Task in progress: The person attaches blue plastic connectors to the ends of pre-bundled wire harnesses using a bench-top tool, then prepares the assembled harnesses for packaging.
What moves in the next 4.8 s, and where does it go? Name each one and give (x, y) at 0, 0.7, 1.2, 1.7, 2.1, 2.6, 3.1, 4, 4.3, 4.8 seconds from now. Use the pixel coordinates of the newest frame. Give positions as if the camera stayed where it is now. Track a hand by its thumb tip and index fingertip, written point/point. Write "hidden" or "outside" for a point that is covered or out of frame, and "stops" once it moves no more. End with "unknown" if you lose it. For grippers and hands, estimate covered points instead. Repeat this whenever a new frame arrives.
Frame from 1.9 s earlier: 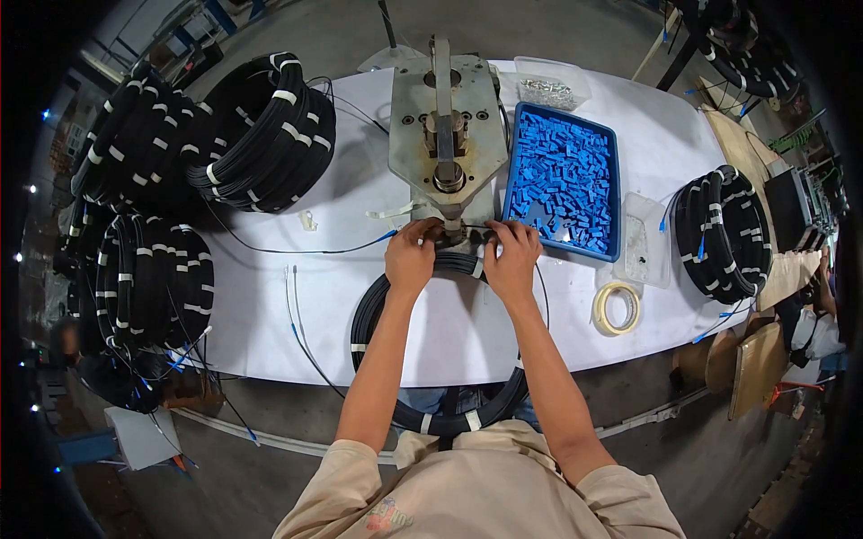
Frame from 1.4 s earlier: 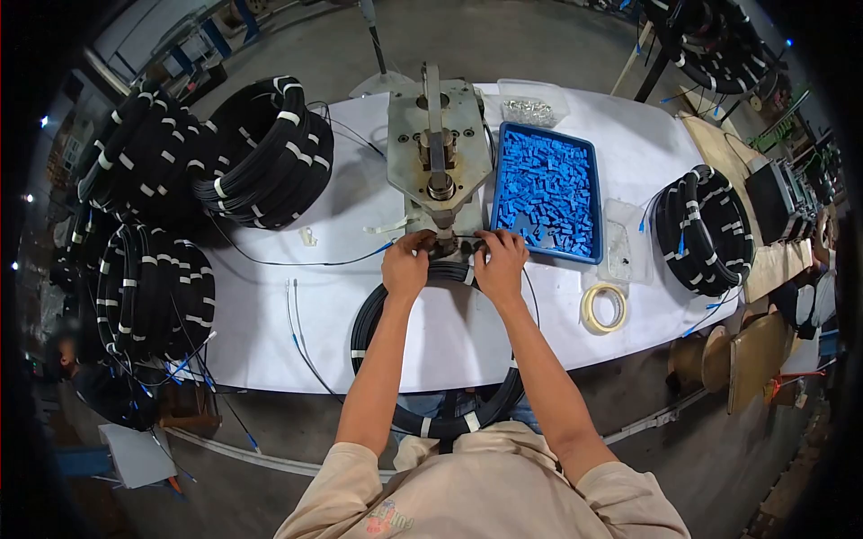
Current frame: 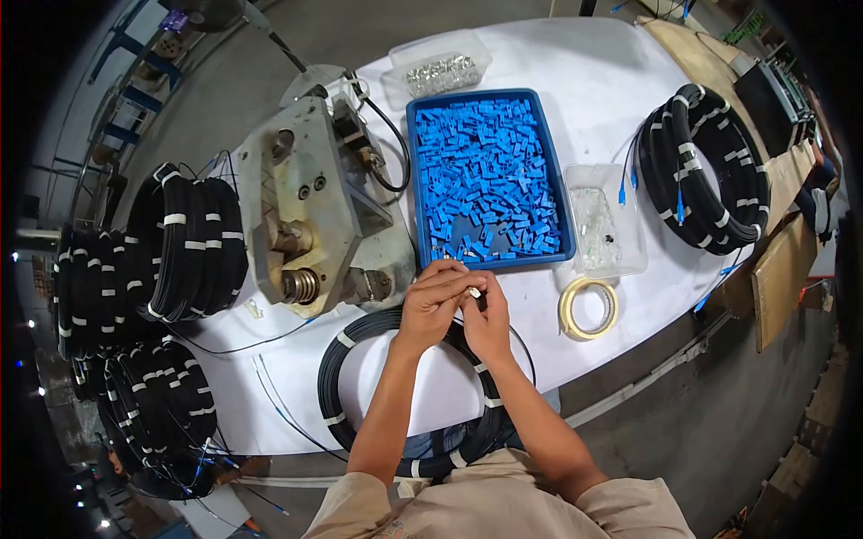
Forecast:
small blue plastic connector: hidden hidden hidden hidden (460, 243) (459, 254) (457, 265) (454, 256) (453, 262) (464, 259)
left hand: (468, 291)/(480, 277) (452, 275)/(459, 268) (447, 271)/(460, 267) (449, 273)/(460, 260) (443, 274)/(455, 265) (434, 274)/(449, 271) (435, 277)/(448, 273) (439, 277)/(445, 268) (436, 276)/(443, 269) (431, 271)/(440, 265)
right hand: (461, 293)/(462, 280) (497, 272)/(497, 263) (469, 246)/(474, 241) (466, 245)/(469, 239) (466, 249)/(466, 244) (462, 258)/(453, 249) (465, 259)/(457, 253) (460, 257)/(457, 252) (453, 274)/(459, 265) (459, 270)/(459, 264)

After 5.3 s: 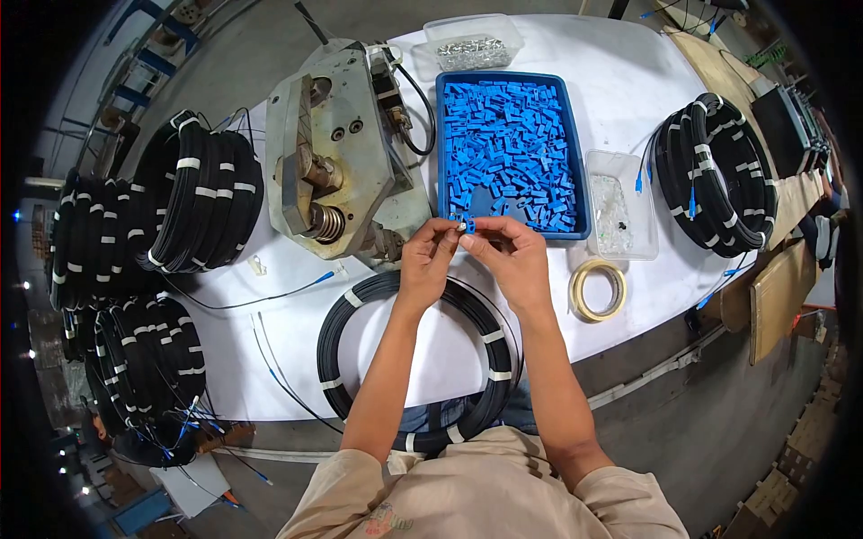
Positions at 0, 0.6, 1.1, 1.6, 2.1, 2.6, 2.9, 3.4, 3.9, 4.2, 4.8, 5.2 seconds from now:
small blue plastic connector: (469, 226) (469, 226) (470, 232) (469, 242) (471, 249) (464, 247) (471, 245) (485, 234) stops
left hand: (455, 233)/(461, 230) (457, 232)/(464, 228) (455, 234)/(466, 224) (455, 243)/(463, 230) (459, 245)/(466, 234) (455, 244)/(462, 231) (459, 246)/(467, 234) (474, 242)/(478, 233) (467, 245)/(468, 244) stops
right hand: (464, 239)/(468, 226) (461, 239)/(469, 227) (461, 241)/(468, 230) (463, 252)/(468, 236) (469, 259)/(472, 244) (461, 257)/(466, 239) (470, 253)/(473, 236) (479, 240)/(481, 225) (471, 237)/(474, 224) (473, 240)/(476, 229) stops

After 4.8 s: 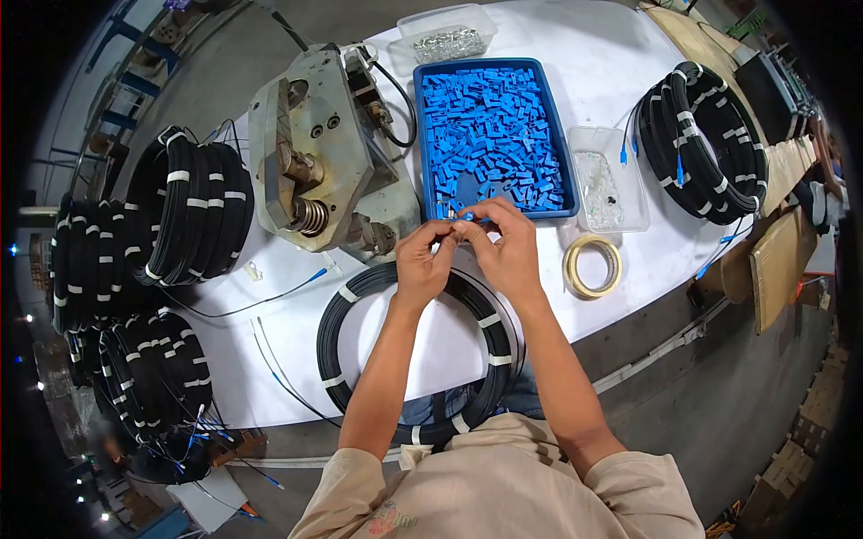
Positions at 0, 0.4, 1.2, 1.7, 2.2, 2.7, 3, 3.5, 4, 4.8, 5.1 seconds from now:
small blue plastic connector: (467, 217) (465, 218) (464, 219) (457, 211) (456, 211) (458, 210) (449, 204) (453, 202) (454, 202) (466, 179) (460, 192)
left hand: (452, 233)/(456, 231) (451, 233)/(457, 230) (450, 234)/(456, 230) (446, 231)/(450, 229) (446, 227)/(449, 224) (446, 226)/(449, 225) (446, 220)/(446, 215) (446, 223)/(447, 226) stops
right hand: (460, 224)/(463, 216) (460, 225)/(462, 219) (460, 226)/(466, 223) (453, 219)/(460, 218) (454, 217)/(460, 217) (453, 216)/(455, 217) (440, 213)/(448, 207) (450, 208)/(456, 207) (452, 206)/(462, 211) (455, 180)/(463, 187) (451, 200)/(446, 190)

